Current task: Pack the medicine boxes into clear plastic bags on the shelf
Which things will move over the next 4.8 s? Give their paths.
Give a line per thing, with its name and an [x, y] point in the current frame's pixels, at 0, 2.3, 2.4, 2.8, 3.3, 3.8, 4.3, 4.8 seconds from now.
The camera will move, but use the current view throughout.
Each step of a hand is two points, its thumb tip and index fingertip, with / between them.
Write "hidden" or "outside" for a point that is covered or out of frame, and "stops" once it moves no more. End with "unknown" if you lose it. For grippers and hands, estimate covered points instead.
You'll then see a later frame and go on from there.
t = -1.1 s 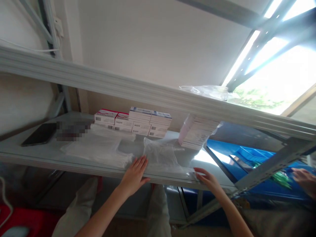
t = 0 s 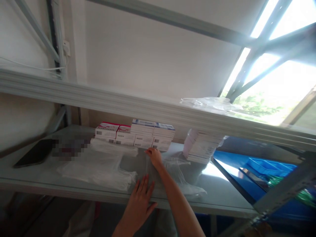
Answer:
left hand: [155, 203]/[155, 182] [159, 169]/[150, 160] [159, 169]/[151, 160] [155, 165]/[148, 157] [161, 165]/[159, 158] [159, 165]/[156, 158] [155, 164]/[152, 155] [155, 163]/[149, 155]
right hand: [146, 151]/[146, 153] [194, 166]/[194, 168] [194, 167]/[194, 169] [177, 165]/[176, 156] [169, 185]/[169, 172] [191, 195]/[192, 183] [158, 168]/[158, 159] [181, 166]/[185, 161]

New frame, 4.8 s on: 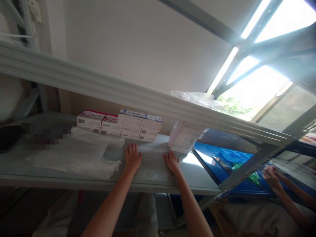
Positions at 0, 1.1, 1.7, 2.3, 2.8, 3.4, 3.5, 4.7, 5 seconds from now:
empty clear plastic bag: [152, 162] [155, 163] [147, 170] [147, 184] [143, 188] [142, 191] [141, 192] [135, 198] [133, 191]
left hand: [140, 152]/[136, 145] [144, 165]/[148, 157] [131, 196]/[137, 187] [125, 191]/[132, 195] [122, 191]/[121, 194] [122, 194]/[123, 196] [122, 193]/[125, 194] [106, 213]/[108, 214] [97, 217]/[101, 217]
right hand: [165, 155]/[169, 151] [179, 177]/[175, 168] [136, 149]/[136, 144] [134, 157]/[136, 156] [131, 162]/[130, 161] [131, 164]/[129, 163] [130, 165]/[128, 164] [133, 165]/[132, 164] [133, 157]/[133, 155]

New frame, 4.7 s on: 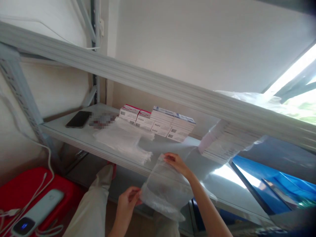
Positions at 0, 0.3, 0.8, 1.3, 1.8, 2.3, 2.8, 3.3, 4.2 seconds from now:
empty clear plastic bag: [165, 188] [165, 181] [130, 146] [117, 138] [114, 137] [121, 142] [125, 141] [122, 138] [125, 141]
left hand: [143, 190]/[141, 192] [138, 190]/[138, 192] [101, 142]/[102, 143] [92, 133]/[93, 134] [90, 133]/[90, 129] [122, 133]/[126, 128] [122, 132]/[124, 125] [120, 133]/[122, 126] [119, 132]/[119, 125]
right hand: [163, 159]/[162, 158] [165, 152]/[164, 150] [133, 120]/[132, 121] [118, 118]/[119, 118] [116, 115]/[117, 110] [126, 130]/[125, 125] [131, 145]/[134, 138] [121, 128]/[121, 121] [140, 133]/[145, 130]

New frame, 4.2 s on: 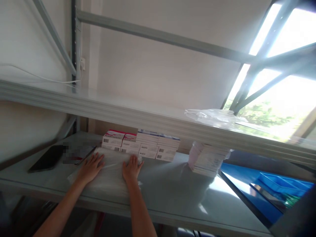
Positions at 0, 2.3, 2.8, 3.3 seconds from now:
left hand: [103, 164]/[103, 155] [219, 144]/[214, 138] [216, 143]/[212, 139] [194, 156]/[186, 145]

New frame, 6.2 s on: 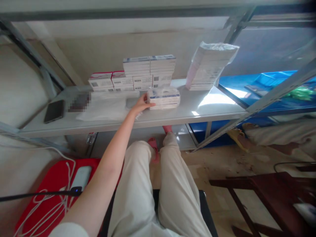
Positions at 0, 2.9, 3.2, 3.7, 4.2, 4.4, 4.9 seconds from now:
clear plastic bag with handles: [164, 95] [164, 88] [163, 85] [164, 88] [160, 84] [160, 89] [158, 79]
left hand: [154, 104]/[151, 93] [152, 97]/[146, 86] [160, 90]/[161, 85] [158, 94]/[162, 92] [142, 87]/[142, 88] [129, 88]/[131, 90] [156, 87]/[159, 84]

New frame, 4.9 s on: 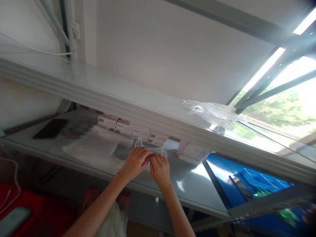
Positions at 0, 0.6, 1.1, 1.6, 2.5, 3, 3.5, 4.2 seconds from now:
clear plastic bag with handles: [150, 154] [151, 172] [149, 174] [151, 175] [152, 172] [153, 178] stops
left hand: [146, 157]/[150, 155] [148, 178]/[154, 181] [137, 171]/[135, 176] unknown
right hand: [155, 162]/[150, 161] [156, 167]/[154, 170] [162, 167]/[163, 170] [169, 169]/[167, 159] [166, 170]/[163, 167] [162, 160]/[167, 151] [154, 174]/[158, 163] [162, 168]/[169, 152]

